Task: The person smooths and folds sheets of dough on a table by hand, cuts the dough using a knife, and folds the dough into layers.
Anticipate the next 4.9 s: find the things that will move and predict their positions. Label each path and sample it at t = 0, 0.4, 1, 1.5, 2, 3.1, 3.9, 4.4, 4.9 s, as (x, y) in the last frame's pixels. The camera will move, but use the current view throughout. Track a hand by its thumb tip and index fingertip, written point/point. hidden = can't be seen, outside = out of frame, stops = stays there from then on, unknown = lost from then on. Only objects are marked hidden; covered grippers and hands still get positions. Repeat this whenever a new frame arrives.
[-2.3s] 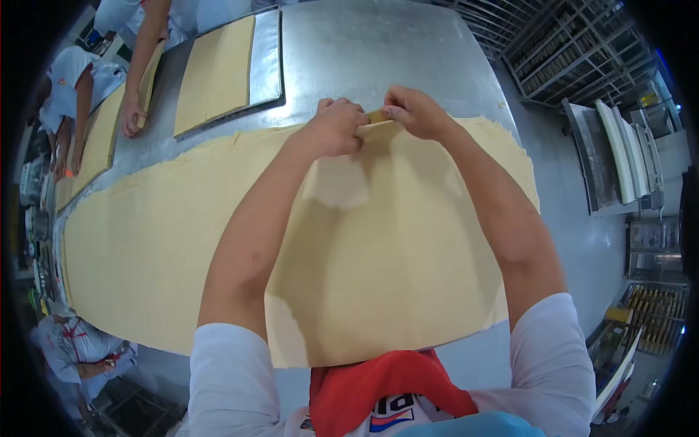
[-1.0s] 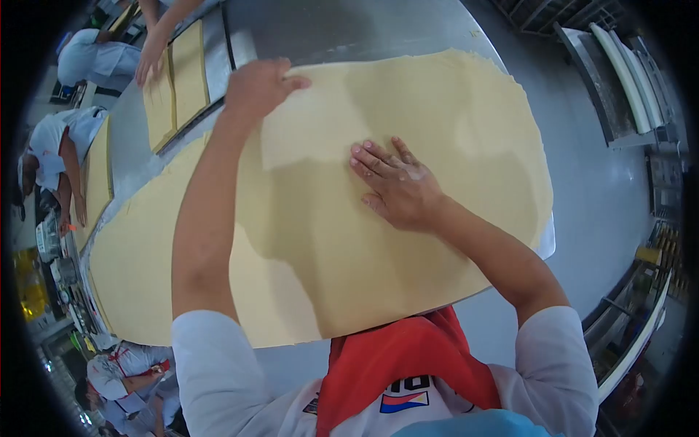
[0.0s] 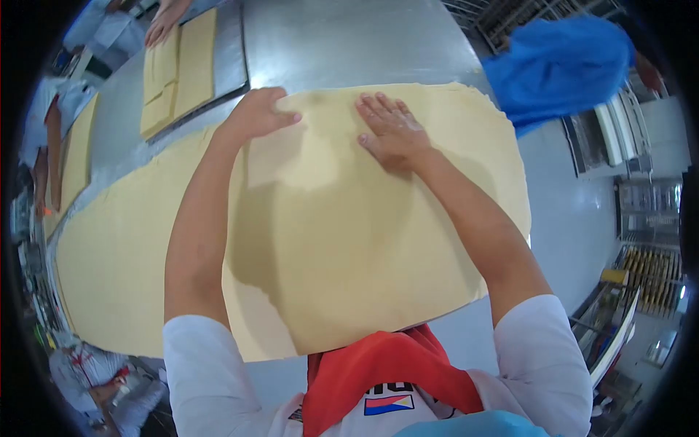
large dough sheet: (300, 224) (267, 234) (266, 230) (272, 228) (245, 238) (215, 245) (172, 215) stops
left hand: (295, 114)/(278, 98) (289, 122)/(270, 113) (269, 114)/(247, 117) (247, 131)/(226, 125) (234, 137)/(218, 129) (207, 137)/(193, 131) (171, 129)/(169, 131) (153, 176)/(150, 166) (153, 187)/(146, 171)
right hand: (362, 135)/(359, 103) (308, 113)/(300, 89) (330, 145)/(328, 113) (296, 135)/(294, 102) (256, 134)/(248, 103) (213, 136)/(217, 123) (232, 150)/(238, 117) (195, 162)/(194, 133) (182, 137)/(189, 123)

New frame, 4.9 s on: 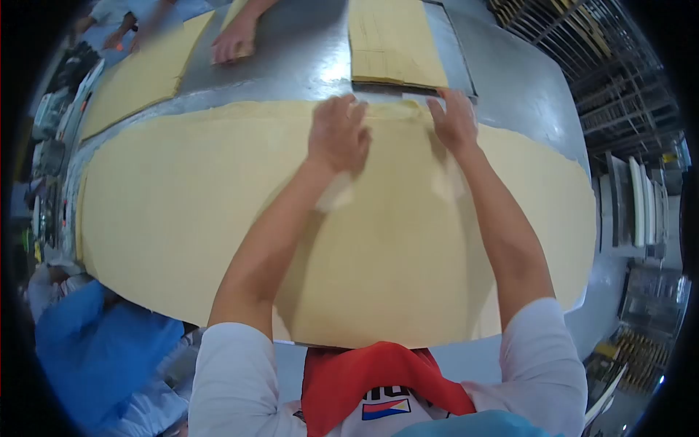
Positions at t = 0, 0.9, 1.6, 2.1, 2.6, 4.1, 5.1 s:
orange and black utility knife: hidden (60, 214) (60, 214) (60, 214) (60, 214) (94, 201) (85, 180)
left hand: (369, 131)/(359, 109) (150, 252)/(134, 238) (99, 242)/(92, 232) (86, 222)/(80, 218) (75, 222)/(70, 217) (76, 213)/(77, 206) (75, 206)/(79, 204)
right hand: (430, 105)/(434, 96) (301, 180)/(294, 150) (233, 174)/(244, 145) (248, 171)/(262, 146) (185, 174)/(197, 151) (75, 211)/(79, 197) (76, 185)/(80, 180)

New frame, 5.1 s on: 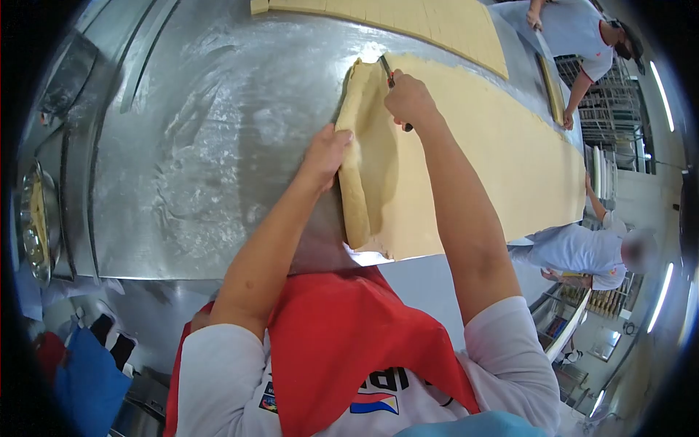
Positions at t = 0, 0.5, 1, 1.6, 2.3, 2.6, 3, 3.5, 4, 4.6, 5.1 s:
orange and black utility knife: (395, 93) (400, 136) (399, 205) (393, 286) (400, 248) (388, 187) (387, 216) (387, 268) (374, 276) (373, 251) (366, 225)
narrow dough strip with a rolled edge: (367, 155) (368, 162) (365, 168) (357, 171) (358, 170) (352, 170) (354, 173) (364, 180) (361, 175) (360, 171) (356, 166)
left hand: (350, 134)/(354, 133) (349, 131)/(353, 133) (347, 129)/(349, 129) (353, 132)/(350, 126) (357, 177)/(345, 155) (353, 177)/(342, 155) (350, 176)/(343, 155) (365, 222)/(353, 195) (359, 212)/(355, 183) (357, 213)/(351, 183) (351, 208)/(351, 180)
right hand: (400, 96)/(394, 89) (405, 146)/(405, 122) (405, 225)/(412, 197) (402, 318)/(411, 293) (413, 292)/(426, 263) (405, 234)/(413, 198) (406, 260)/(411, 225) (407, 316)/(412, 288) (404, 322)/(409, 292) (403, 305)/(409, 274) (399, 290)/(409, 257)

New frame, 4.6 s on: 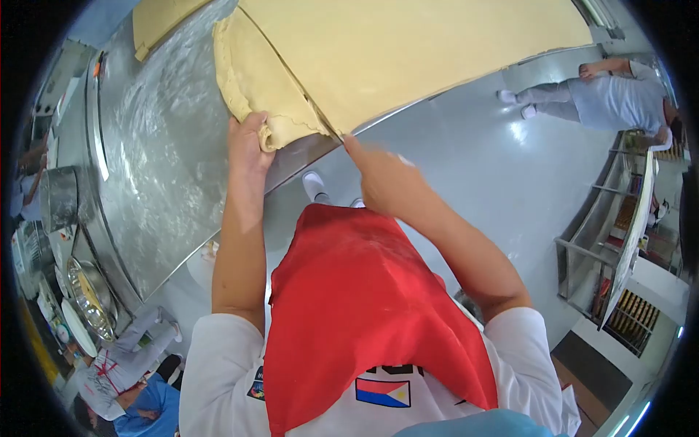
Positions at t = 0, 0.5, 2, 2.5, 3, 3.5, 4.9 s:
orange and black utility knife: (347, 147) (335, 128) (239, 17) (278, 61) (366, 95) (300, 117) (197, 146)
narrow dough strip with a rolled edge: (260, 83) (258, 82) (260, 80) (260, 82) (236, 100) (192, 131) (167, 162)
left hand: (263, 112)/(253, 96) (261, 113)/(255, 94) (214, 40)/(209, 46) (221, 42)/(208, 48) (196, 90)/(178, 72) (164, 122)/(155, 99) (270, 301)/(252, 319)
right hand: (370, 174)/(353, 135) (356, 160)/(341, 118) (254, 27)/(246, 9) (290, 69)/(281, 45) (382, 123)/(370, 83) (324, 135)/(309, 105) (192, 128)/(160, 131)

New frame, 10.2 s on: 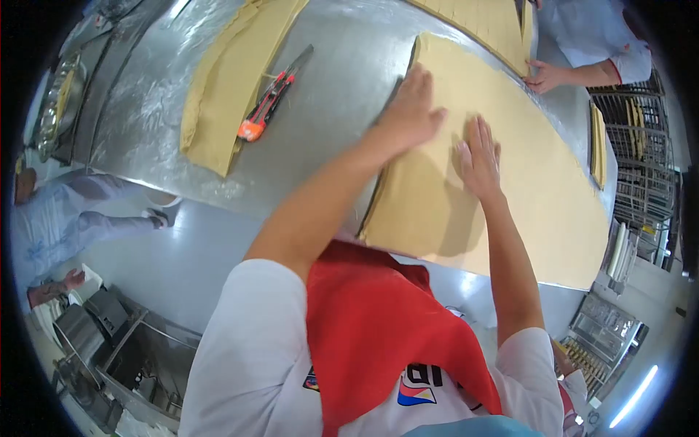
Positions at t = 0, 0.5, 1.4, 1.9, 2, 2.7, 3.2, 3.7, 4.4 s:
orange and black utility knife: (270, 101) (270, 101) (300, 85) (532, 284) (533, 313) (531, 345) (524, 344) (599, 282) (609, 227)
left hand: (443, 123)/(423, 80) (435, 56)/(417, 33) (306, 118)/(310, 82) (513, 247)/(530, 228) (518, 227)/(528, 202) (579, 248)/(587, 231) (594, 239)/(599, 224) (599, 229)/(602, 216) (605, 238)/(608, 227)

